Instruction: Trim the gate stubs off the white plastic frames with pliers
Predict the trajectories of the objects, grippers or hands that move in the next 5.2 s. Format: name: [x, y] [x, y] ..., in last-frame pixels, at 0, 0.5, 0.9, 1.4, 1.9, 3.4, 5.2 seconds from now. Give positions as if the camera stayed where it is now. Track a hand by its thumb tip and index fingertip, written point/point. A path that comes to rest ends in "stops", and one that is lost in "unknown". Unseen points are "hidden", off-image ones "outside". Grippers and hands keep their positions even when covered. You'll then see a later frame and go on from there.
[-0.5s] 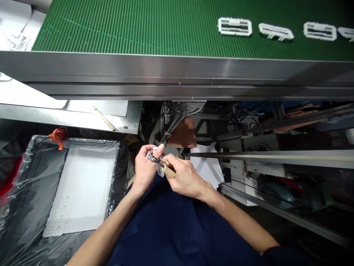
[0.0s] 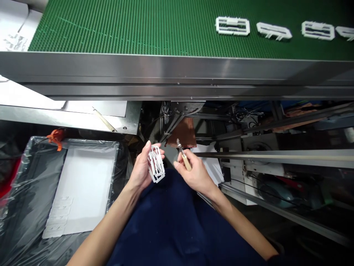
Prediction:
wooden-handled pliers: [184, 156] [176, 154] [190, 150] [169, 165] [183, 150] hidden [235, 134]
bunch of white plastic frames: [156, 163] [162, 162] [157, 165] [160, 159] [171, 155] [169, 151] [190, 108]
white plastic frame: [232, 26] [232, 26] [232, 26] [232, 26] [232, 26] [232, 26] [173, 140]
left hand: [150, 142]/[161, 145] [153, 142]/[165, 143] [146, 141]/[164, 142] [152, 138]/[162, 144] [165, 139]/[167, 143] [174, 133]/[169, 136] [207, 121]/[199, 105]
right hand: [177, 163]/[181, 162] [164, 166]/[171, 158] [175, 161]/[182, 156] [160, 170]/[165, 160] [180, 155]/[173, 154] unknown

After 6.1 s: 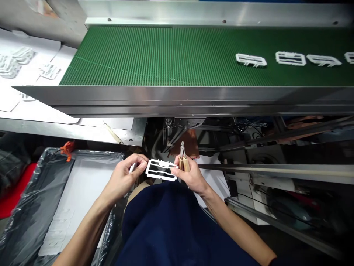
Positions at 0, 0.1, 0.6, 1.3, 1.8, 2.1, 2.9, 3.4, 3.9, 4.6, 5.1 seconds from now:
wooden-handled pliers: [184, 158] [182, 160] [171, 176] [179, 183] [172, 191] [172, 190] [177, 181] [183, 177] [176, 180] [177, 182] [178, 171]
bunch of white plastic frames: [133, 168] [134, 171] [133, 181] [146, 199] [138, 198] [140, 196] [137, 201] [143, 198] [145, 199] [144, 201] [155, 192]
white plastic frame: [161, 170] [161, 172] [153, 185] [158, 207] [156, 211] [157, 211] [157, 206] [151, 197] [150, 200] [150, 202] [160, 190]
left hand: [148, 164]/[147, 168] [148, 164]/[146, 168] [146, 172]/[143, 175] [154, 190]/[156, 194] [153, 192]/[150, 201] [154, 192]/[150, 201] [156, 182]/[156, 189] [154, 177]/[159, 174] [147, 174]/[165, 175] [149, 179]/[165, 178] [170, 194]/[166, 174]
right hand: [172, 169]/[177, 165] [171, 172]/[175, 168] [163, 189]/[166, 184] [187, 187]/[184, 183] [184, 190]/[180, 186] [181, 190]/[181, 183] [186, 183]/[190, 183] [186, 179]/[185, 177] [182, 183]/[181, 178] [185, 184]/[186, 183] [172, 181]/[176, 181]

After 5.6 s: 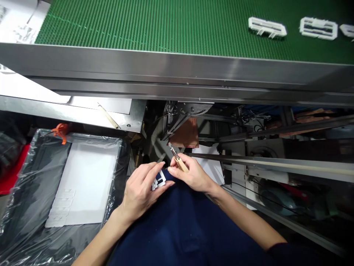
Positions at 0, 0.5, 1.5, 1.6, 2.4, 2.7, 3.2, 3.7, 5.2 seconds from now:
wooden-handled pliers: [179, 160] [136, 121] [120, 108] stops
slim craft knife: [109, 117] [109, 117] [100, 184] [104, 193] [115, 204] [116, 204] [118, 205] [119, 204] hidden
bunch of white plastic frames: [154, 184] [131, 202] [90, 209] [89, 210] [94, 218] [95, 219] [97, 221] [99, 222] [94, 237]
white plastic frame: [160, 180] [135, 198] [92, 203] [93, 203] [98, 211] [99, 212] [101, 213] stops
left hand: [168, 183]/[164, 165] [128, 176]/[135, 172] [97, 200]/[93, 191] [99, 200]/[93, 191] [107, 207]/[95, 198] [107, 207]/[97, 198] [110, 208]/[97, 201] [112, 207]/[97, 201] [89, 220]/[87, 201]
right hand: [169, 170]/[173, 168] [124, 121]/[134, 121] [88, 185]/[97, 186] [93, 198]/[99, 198] [105, 209]/[110, 209] [107, 209]/[112, 210] [109, 210]/[114, 211] [111, 209]/[117, 211] unknown

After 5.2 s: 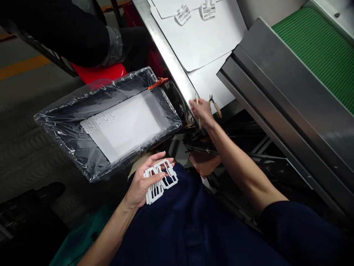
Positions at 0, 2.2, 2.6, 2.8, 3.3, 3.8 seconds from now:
slim craft knife: hidden [198, 93] [204, 70] [205, 70] [202, 72] [200, 73]
bunch of white plastic frames: [154, 185] [151, 140] [150, 59] [177, 9] stops
white plastic frame: [168, 174] [153, 140] [152, 59] [179, 8] stops
left hand: [165, 172]/[164, 154] [154, 124]/[157, 127] [161, 46]/[157, 60] [185, 9]/[178, 8] [198, 1]/outside [110, 114]/[108, 116]

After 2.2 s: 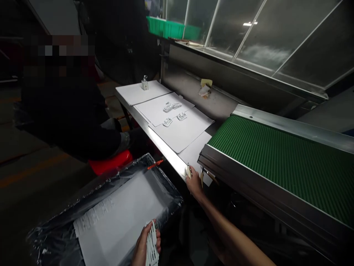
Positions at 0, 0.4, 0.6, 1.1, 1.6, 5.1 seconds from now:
slim craft knife: [190, 171] [189, 151] [190, 150] [189, 152] [187, 153] hidden
bunch of white plastic frames: [150, 245] [149, 157] [164, 123] [164, 123] [165, 123] hidden
white plastic frame: [153, 244] [149, 157] [165, 123] [165, 123] [165, 123] hidden
left hand: [153, 221]/[157, 220] [155, 151]/[153, 156] [168, 124]/[164, 124] [175, 118]/[167, 112] [110, 205]/[107, 207] unknown
right hand: [189, 175]/[190, 165] [187, 162]/[188, 155] stops

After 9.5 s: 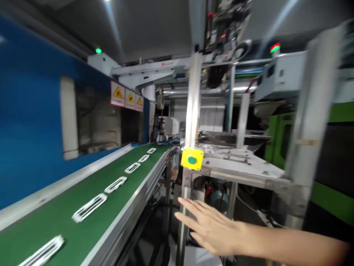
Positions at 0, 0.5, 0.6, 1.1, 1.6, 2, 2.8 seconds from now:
white plastic frame: [41, 253] [41, 253] [31, 265] hidden hidden hidden hidden

